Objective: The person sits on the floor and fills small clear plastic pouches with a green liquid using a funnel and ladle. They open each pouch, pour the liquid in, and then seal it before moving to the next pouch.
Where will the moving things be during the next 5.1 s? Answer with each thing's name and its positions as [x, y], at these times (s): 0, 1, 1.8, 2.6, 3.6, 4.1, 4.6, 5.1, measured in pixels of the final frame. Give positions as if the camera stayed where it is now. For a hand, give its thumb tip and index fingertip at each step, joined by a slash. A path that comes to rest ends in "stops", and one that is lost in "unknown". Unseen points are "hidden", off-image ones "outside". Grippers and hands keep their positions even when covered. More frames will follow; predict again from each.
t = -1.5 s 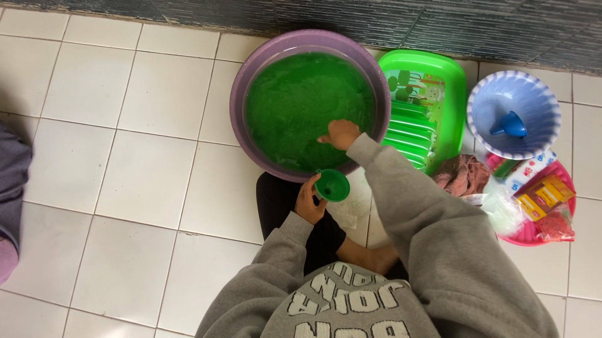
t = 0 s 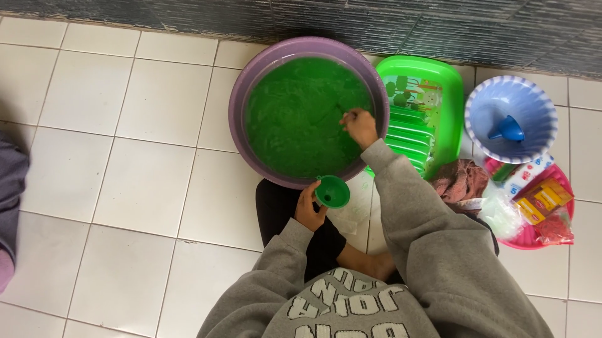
green plastic funnel: [332, 192] [331, 193] [332, 191] [331, 192] [330, 192] [330, 191] [336, 173] [343, 175]
metal ladle: [340, 114] [324, 136] [346, 153] [364, 106] [321, 158] [353, 134] [382, 147] [398, 203]
left hand: [327, 200]/[317, 182] [327, 201]/[317, 183] [329, 200]/[317, 181] [329, 201]/[317, 181] [329, 201]/[317, 181] [325, 199]/[317, 180] [341, 188]/[316, 162] [350, 184]/[324, 156]
right hand: [343, 115]/[343, 116] [316, 136]/[309, 125] [360, 164]/[352, 162] [371, 125]/[366, 118] [336, 147]/[333, 147] [379, 125]/[374, 126] [424, 136]/[417, 134] [431, 221]/[420, 214]

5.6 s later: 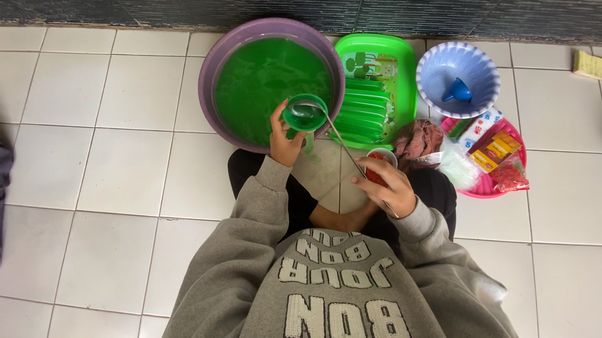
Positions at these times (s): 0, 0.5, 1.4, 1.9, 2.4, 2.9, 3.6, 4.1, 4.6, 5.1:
green plastic funnel: [305, 115] [286, 115] [293, 124] [303, 125] [294, 113] [295, 113] [292, 115] [296, 117] [294, 122] [289, 119]
metal ladle: [340, 143] [336, 104] [345, 97] [345, 107] [327, 130] [343, 99] [334, 108] [350, 95] [336, 104] [353, 95]
clear plastic pouch: [309, 145] [298, 145] [295, 152] [307, 150] [305, 144] [302, 145] [298, 144] stops
left hand: [311, 127]/[285, 100] [298, 129]/[266, 105] [301, 138]/[276, 114] [311, 135]/[287, 107] [308, 129]/[277, 99] [306, 129]/[277, 101] [302, 130]/[275, 103] [305, 133]/[279, 106] [302, 135]/[277, 106] [299, 134]/[273, 106]
right hand: [364, 183]/[352, 180] [343, 127]/[334, 121] [374, 90]/[369, 90] [385, 99]/[376, 101] [353, 164]/[341, 160] [366, 140]/[356, 131] [344, 115]/[338, 113] [379, 99]/[374, 96] [379, 111]/[372, 109] [392, 105]/[385, 103]

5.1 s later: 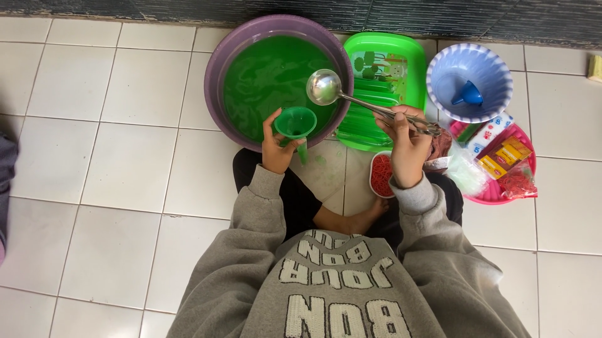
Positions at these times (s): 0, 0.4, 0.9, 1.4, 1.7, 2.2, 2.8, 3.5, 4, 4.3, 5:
green plastic funnel: [295, 123] [294, 123] [295, 122] [295, 129] [304, 145] [316, 145] [326, 154] [342, 163] [351, 170] stops
metal ladle: [361, 102] [353, 105] [359, 102] [319, 146] [357, 126] [338, 181] [344, 186] stops
clear plastic pouch: [302, 153] [299, 152] [302, 152] [303, 155] hidden hidden hidden [316, 160] [355, 151] [385, 145] [380, 165]
left hand: [305, 138]/[279, 109] [304, 138]/[279, 110] [304, 138]/[278, 109] [297, 135]/[278, 113] [297, 146]/[286, 135] [312, 146]/[291, 123] [318, 160]/[318, 156] [332, 153]/[330, 155] [372, 151]/[367, 150] [402, 159]/[414, 117] [399, 159]/[389, 155]
right hand: [401, 114]/[394, 111] [397, 119]/[389, 117] [398, 117]/[394, 113] [320, 156]/[310, 155] [373, 156]/[368, 151] [362, 194]/[358, 188] [343, 166]/[338, 166] [349, 167]/[349, 162] [369, 152]/[364, 154] [396, 143]/[393, 140] [395, 149]/[389, 147]

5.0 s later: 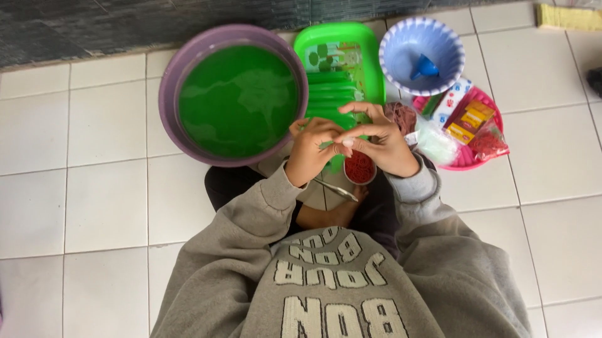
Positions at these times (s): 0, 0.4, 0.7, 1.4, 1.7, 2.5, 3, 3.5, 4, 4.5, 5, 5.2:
clear plastic pouch: [336, 158] [331, 147] [333, 146] [320, 154] [313, 153] [327, 180] [330, 192] [314, 170] [329, 213] [314, 187] [315, 187] [319, 191]
red rubber band: hidden hidden hidden [351, 146] [344, 154] hidden hidden hidden hidden [329, 153] [328, 155] [331, 158]
left hand: [354, 148]/[345, 145] [349, 145]/[338, 149] [349, 141]/[341, 145] [341, 148]/[331, 156] [332, 147]/[327, 155] [325, 159]/[322, 165] [329, 165]/[321, 177] [314, 143]/[303, 155] [315, 200]/[326, 203] [323, 162]/[323, 166] [323, 161]/[320, 170] [330, 180]/[329, 182]
right hand: [344, 139]/[338, 138] [364, 142]/[362, 139] [352, 150]/[357, 146] [351, 142]/[356, 144] [353, 149]/[343, 150] [333, 166]/[314, 161] [330, 176]/[316, 184] [309, 191]/[307, 170] [339, 196]/[345, 230] [335, 154]/[331, 146] [340, 149]/[334, 144] [335, 144]/[332, 138]

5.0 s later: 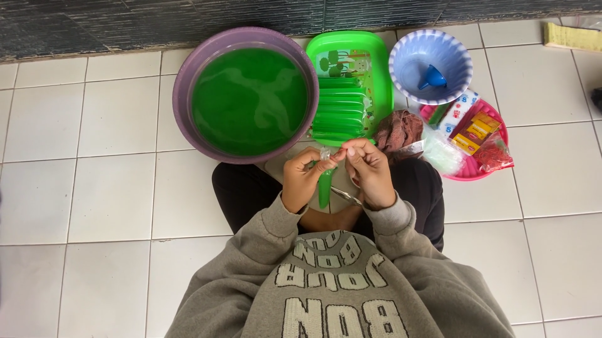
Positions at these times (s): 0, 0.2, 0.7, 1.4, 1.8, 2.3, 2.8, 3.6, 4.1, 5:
clear plastic pouch: [325, 184] [328, 189] [328, 181] [351, 205] [360, 139] [341, 162] [328, 187] [319, 189] [326, 176] [310, 173]
red rubber band: [339, 154] [340, 158] [338, 146] [331, 159] [326, 168] [335, 176] [345, 182] [326, 167] [320, 169] [311, 173]
left hand: [335, 158]/[331, 167] [340, 177]/[339, 179] [324, 144]/[324, 152] [354, 173]/[342, 176] [337, 137]/[337, 143] [341, 144]/[332, 159] [343, 157]/[333, 171] [329, 154]/[326, 167] [322, 156]/[329, 156] [296, 155]/[306, 164]
right hand: [351, 149]/[345, 144] [345, 145]/[342, 139] [361, 141]/[360, 138] [371, 145]/[370, 143] [329, 202]/[334, 193] [343, 227]/[345, 230] [390, 215]/[383, 225] [337, 191]/[332, 184] [309, 186]/[321, 173] [322, 174]/[324, 183]

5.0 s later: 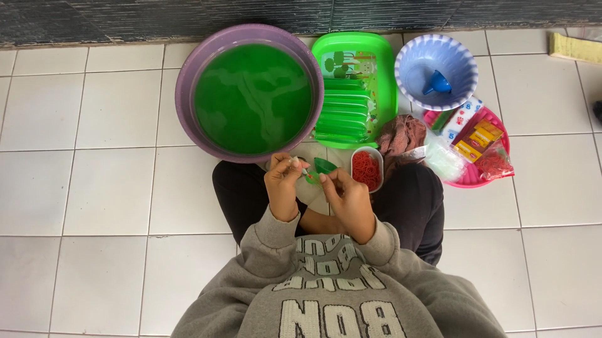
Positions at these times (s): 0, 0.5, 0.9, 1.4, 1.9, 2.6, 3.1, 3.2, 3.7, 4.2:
clear plastic pouch: [311, 176] [310, 191] [317, 155] [319, 156] [324, 174] [323, 180] [330, 157] [333, 165] [327, 160] [322, 162]
red rubber band: [312, 176] [313, 181] [319, 165] [327, 172] [323, 175] [319, 178] [345, 169] [341, 166] [333, 161] [323, 163]
left hand: [298, 158]/[307, 167] [297, 156]/[307, 161] [307, 160]/[314, 163] [326, 163]/[324, 167] [328, 171]/[329, 159] [318, 168]/[323, 175] [341, 170]/[347, 173] [333, 166]/[341, 170] [326, 163]/[313, 149] [314, 161]/[308, 154]
right hand: [324, 177]/[325, 186] [329, 181]/[316, 192] [335, 170]/[326, 152] [322, 175]/[328, 177] [330, 177]/[327, 174] [323, 195]/[324, 192] [348, 155]/[364, 136] [345, 158]/[354, 139] [330, 163]/[349, 156] [334, 160]/[331, 153]

